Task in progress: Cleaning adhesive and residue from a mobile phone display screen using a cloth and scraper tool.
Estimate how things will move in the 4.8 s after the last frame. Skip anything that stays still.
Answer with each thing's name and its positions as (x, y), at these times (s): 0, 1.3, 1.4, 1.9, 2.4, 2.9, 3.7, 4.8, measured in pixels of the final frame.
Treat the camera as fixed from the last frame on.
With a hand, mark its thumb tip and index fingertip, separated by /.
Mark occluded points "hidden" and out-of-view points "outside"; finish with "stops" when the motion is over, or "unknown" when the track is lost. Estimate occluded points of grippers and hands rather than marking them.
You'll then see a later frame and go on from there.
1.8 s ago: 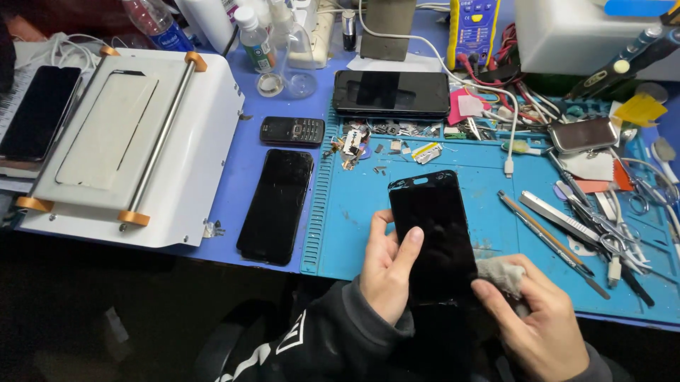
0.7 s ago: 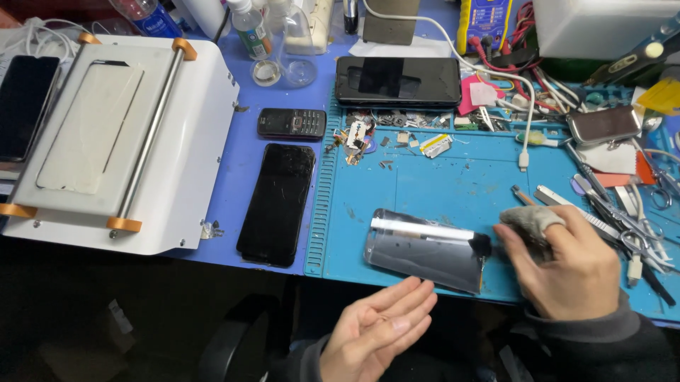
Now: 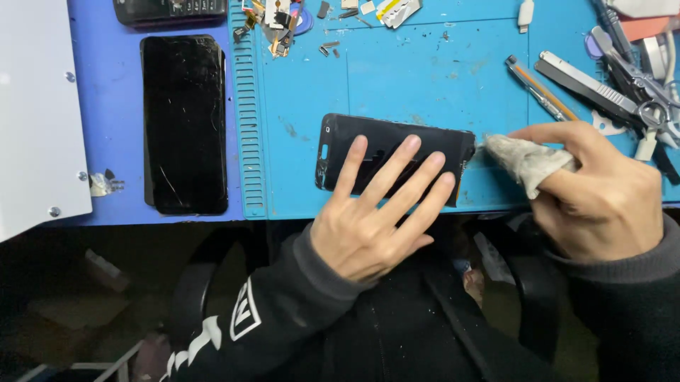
gray cleaning cloth: (528, 161) (482, 166) (486, 168) (481, 165) (474, 163) (480, 165) (478, 167) (475, 161)
left hand: (425, 229)/(445, 184) (427, 200)/(449, 171) (425, 202)/(449, 172) (425, 201)/(446, 174) (427, 200)/(446, 175) (427, 200)/(446, 173) (429, 206)/(446, 179) (424, 206)/(437, 186)
right hand: (535, 171)/(508, 150) (503, 180)/(476, 164) (499, 175)/(477, 164) (500, 183)/(478, 163) (499, 192)/(463, 157) (511, 186)/(470, 153) (491, 175)/(468, 158) (496, 180)/(471, 160)

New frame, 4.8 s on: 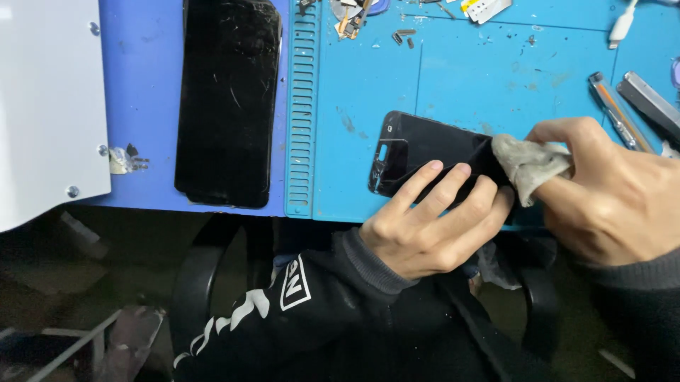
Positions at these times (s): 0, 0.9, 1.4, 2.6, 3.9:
gray cleaning cloth: (528, 164) (489, 152) (508, 160) (461, 144) (511, 159)
left hand: (477, 211)/(494, 191) (472, 213)/(485, 196) (480, 214)/(490, 196) (477, 222)/(480, 208) (473, 214)/(494, 191)
right hand: (548, 188)/(524, 163) (512, 171)/(514, 158) (514, 173)/(513, 161) (489, 167)/(481, 151) (517, 179)/(505, 159)

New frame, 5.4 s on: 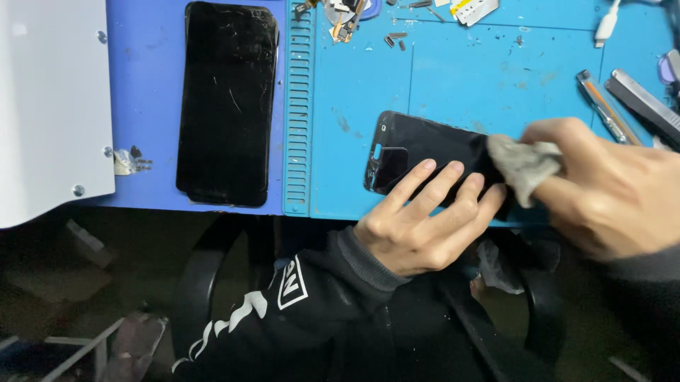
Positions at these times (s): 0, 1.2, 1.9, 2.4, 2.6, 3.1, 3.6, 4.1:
black phone display screen: (442, 168) (442, 169) (444, 170) (442, 170) (446, 172) (446, 178) stops
gray cleaning cloth: (523, 166) (502, 168) (481, 155) (457, 143) (484, 151) (461, 145) (442, 140) (434, 139)
left hand: (469, 209)/(494, 187) (476, 212)/(490, 193) (472, 212)/(484, 196) (473, 219)/(482, 199) (474, 217)/(483, 197) (464, 226)/(471, 210) (467, 227)/(468, 214) (466, 227)/(461, 213)
right hand: (527, 186)/(523, 169) (506, 179)/(509, 167) (504, 173)/(497, 155) (490, 161)/(479, 142) (487, 159)/(467, 141) (469, 158)/(457, 142) (464, 152)/(445, 131) (461, 153)/(440, 135)

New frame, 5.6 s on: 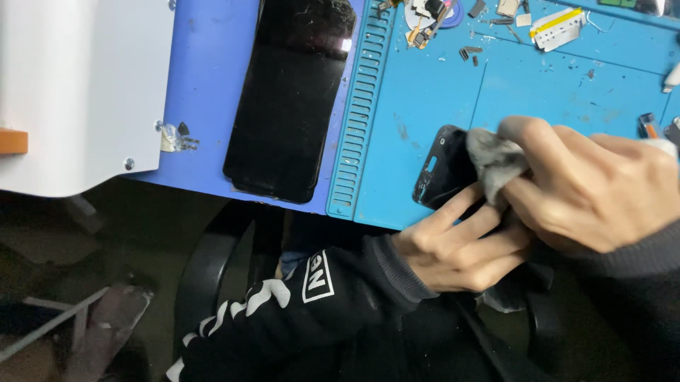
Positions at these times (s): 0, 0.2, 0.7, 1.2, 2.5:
gray cleaning cloth: (495, 160) (500, 163) (499, 169) (496, 165) (543, 192)
right hand: (526, 177)/(526, 172) (516, 172)/(522, 169) (521, 185)/(530, 179) (523, 182)/(520, 172) (566, 224)/(549, 199)

